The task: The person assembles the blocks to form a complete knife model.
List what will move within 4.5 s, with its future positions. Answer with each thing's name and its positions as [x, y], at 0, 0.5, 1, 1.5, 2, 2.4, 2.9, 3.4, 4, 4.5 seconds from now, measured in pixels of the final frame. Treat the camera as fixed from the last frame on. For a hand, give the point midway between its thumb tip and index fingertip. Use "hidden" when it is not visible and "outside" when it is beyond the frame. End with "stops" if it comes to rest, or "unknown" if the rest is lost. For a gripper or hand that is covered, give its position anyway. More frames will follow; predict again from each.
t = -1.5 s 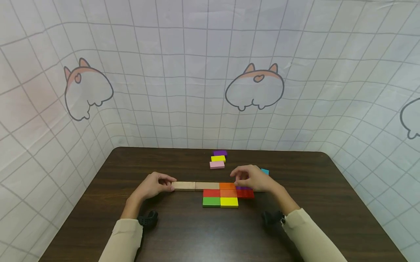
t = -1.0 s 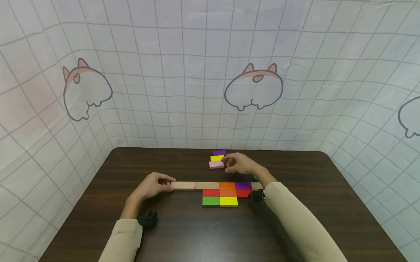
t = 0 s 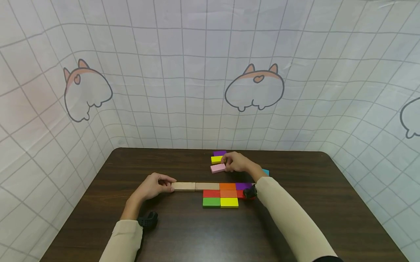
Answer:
pink rectangular block: [218, 168] [219, 169] [221, 168] [234, 178] [248, 193] [252, 201] [253, 204] [252, 204] [248, 204] [247, 203]
right hand: [223, 165] [222, 166] [225, 166] [237, 177] [251, 191] [255, 200] [256, 202] [257, 201] [253, 201] [252, 201]

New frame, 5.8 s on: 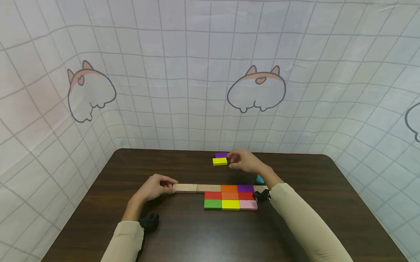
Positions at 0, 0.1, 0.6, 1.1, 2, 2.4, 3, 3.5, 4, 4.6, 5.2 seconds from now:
yellow rectangular block: [220, 162] [220, 162] [220, 162] [220, 167] [218, 169] [221, 174] [228, 196] [226, 211] [221, 215] stops
right hand: [227, 161] [226, 161] [224, 161] [224, 164] [222, 167] [225, 172] [232, 194] [231, 208] [226, 213] stops

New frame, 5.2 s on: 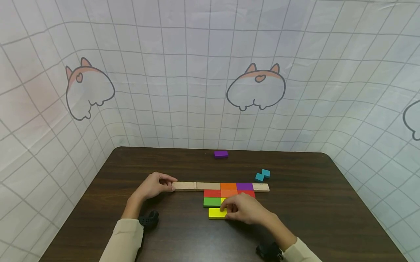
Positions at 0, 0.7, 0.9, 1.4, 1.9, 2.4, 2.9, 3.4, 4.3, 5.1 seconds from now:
purple rectangular block: [221, 154] [221, 154] [221, 154] [221, 154] [221, 154] [221, 154] [221, 154] [221, 155] [226, 159] [239, 176]
right hand: [223, 211] [217, 208] [217, 208] [218, 203] [227, 170] [228, 159] [224, 154] [223, 155] [228, 159] [241, 177]

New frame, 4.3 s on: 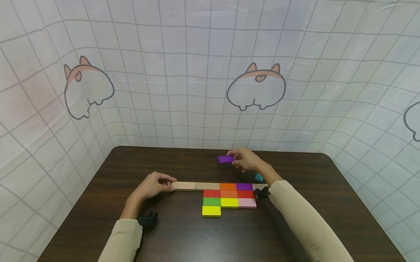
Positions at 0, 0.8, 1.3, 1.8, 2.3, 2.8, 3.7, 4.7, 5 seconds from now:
purple rectangular block: [226, 159] [239, 177] [242, 192] [239, 207] [237, 213] [237, 215] [232, 212] stops
right hand: [228, 159] [240, 178] [243, 192] [241, 205] [240, 209] [240, 211] [236, 209] [234, 208] [246, 190]

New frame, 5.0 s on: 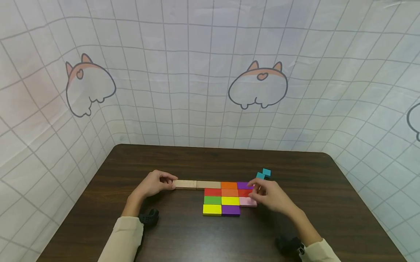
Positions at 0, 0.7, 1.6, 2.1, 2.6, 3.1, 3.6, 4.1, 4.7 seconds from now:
small teal square block: [266, 172] [266, 172] [266, 172] [269, 171] [279, 179] [273, 192] [266, 195] [264, 196] [262, 195]
right hand: [247, 189] [268, 169] [265, 171] [267, 170] [276, 177] [271, 189] [265, 192] stops

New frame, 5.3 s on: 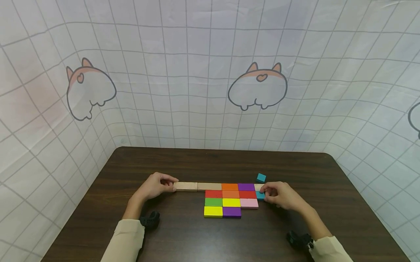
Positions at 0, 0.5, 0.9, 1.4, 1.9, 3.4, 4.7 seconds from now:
small teal square block: [261, 178] [261, 178] [261, 177] [262, 176] [262, 175] [269, 194] [253, 212]
right hand: [260, 193] [262, 184] [261, 174] [261, 172] [261, 173] [267, 192] [253, 209]

